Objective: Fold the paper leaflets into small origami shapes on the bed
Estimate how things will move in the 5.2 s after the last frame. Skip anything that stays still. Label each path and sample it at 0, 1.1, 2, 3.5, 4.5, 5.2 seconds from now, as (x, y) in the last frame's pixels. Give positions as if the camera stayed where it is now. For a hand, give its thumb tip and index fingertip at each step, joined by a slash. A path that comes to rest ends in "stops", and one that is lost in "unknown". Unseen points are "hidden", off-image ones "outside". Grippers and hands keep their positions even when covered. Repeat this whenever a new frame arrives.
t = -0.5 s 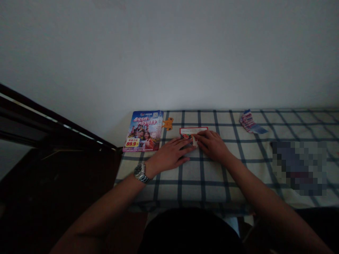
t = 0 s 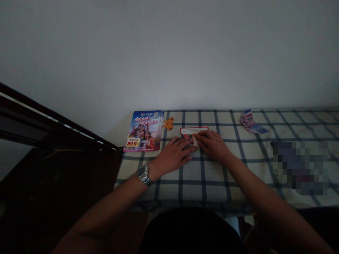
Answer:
folded red, white and blue paper leaflet: (194, 138) (194, 137) (194, 138) (193, 144) (190, 144) (189, 144)
left hand: (192, 158)/(197, 148) (181, 147)/(189, 140) (188, 150)/(192, 140) (188, 151)/(191, 142) (187, 153)/(191, 142) (189, 151)/(190, 146)
right hand: (199, 143)/(194, 136) (196, 146)/(194, 136) (196, 146)/(194, 135) (199, 145)/(192, 138) (195, 153)/(190, 145) (195, 151)/(192, 148)

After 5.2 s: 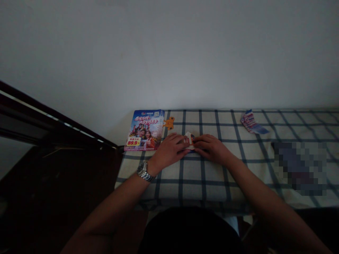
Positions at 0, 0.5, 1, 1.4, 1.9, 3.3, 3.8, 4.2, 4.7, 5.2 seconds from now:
folded red, white and blue paper leaflet: (190, 144) (189, 144) (188, 144) (189, 144) (189, 144) (196, 138) stops
left hand: (189, 151)/(191, 146) (185, 154)/(188, 149) (185, 152)/(186, 146) (186, 144)/(187, 141) (186, 143)/(189, 139) (196, 151)/(197, 140) (191, 151)/(194, 141) (192, 151)/(195, 141) stops
right hand: (196, 150)/(193, 148) (196, 151)/(192, 149) (197, 147)/(194, 146) (194, 144)/(194, 142) (193, 140)/(192, 140) (201, 144)/(196, 139) (200, 146)/(194, 140) (200, 147)/(194, 141) (200, 147)/(194, 141) (201, 146)/(197, 140)

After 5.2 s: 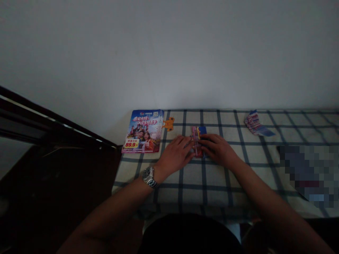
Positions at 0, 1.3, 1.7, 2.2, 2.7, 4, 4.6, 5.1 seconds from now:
right hand: (202, 148)/(198, 142) (204, 147)/(198, 143) (203, 144)/(198, 142) (201, 140)/(200, 140) (200, 129)/(199, 131) (201, 139)/(201, 140) (202, 142)/(201, 140) (203, 151)/(199, 142)

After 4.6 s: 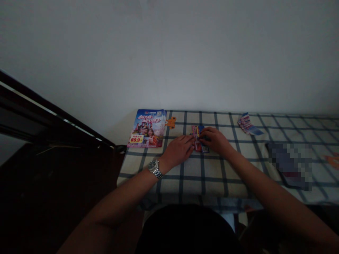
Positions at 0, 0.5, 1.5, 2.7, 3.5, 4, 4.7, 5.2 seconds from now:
left hand: (194, 147)/(197, 139) (194, 147)/(197, 139) (193, 145)/(194, 137) (192, 147)/(194, 140) (187, 143)/(191, 139) (187, 137)/(186, 133) (194, 152)/(198, 147) (194, 154)/(200, 149)
right hand: (200, 140)/(200, 138) (201, 147)/(198, 139) (202, 153)/(198, 146) (200, 148)/(196, 141) (204, 142)/(200, 139) (203, 138)/(202, 134) (201, 139)/(199, 132) (201, 140)/(198, 134)

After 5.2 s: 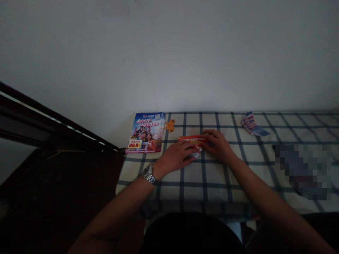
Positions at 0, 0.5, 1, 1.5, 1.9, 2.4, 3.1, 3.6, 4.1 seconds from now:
left hand: (195, 159)/(201, 153) (196, 162)/(200, 153) (192, 152)/(193, 141) (193, 152)/(193, 142) (193, 153)/(192, 142) (193, 153)/(195, 142) (192, 151)/(193, 145) (190, 144)/(190, 140) (191, 144)/(192, 141)
right hand: (203, 143)/(199, 137) (201, 144)/(198, 141) (200, 148)/(197, 145) (200, 148)/(195, 142) (199, 148)/(194, 139) (198, 150)/(194, 142) (200, 149)/(196, 147) (199, 144)/(197, 142) (198, 142)/(196, 140)

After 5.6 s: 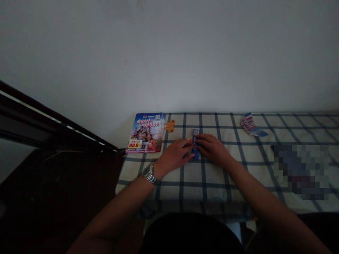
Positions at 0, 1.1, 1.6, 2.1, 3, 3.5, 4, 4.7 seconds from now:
left hand: (194, 155)/(196, 149) (187, 154)/(195, 149) (188, 155)/(195, 149) (188, 154)/(195, 149) (187, 154)/(195, 150) (187, 154)/(195, 150) (188, 153)/(195, 149) (194, 150)/(196, 145)

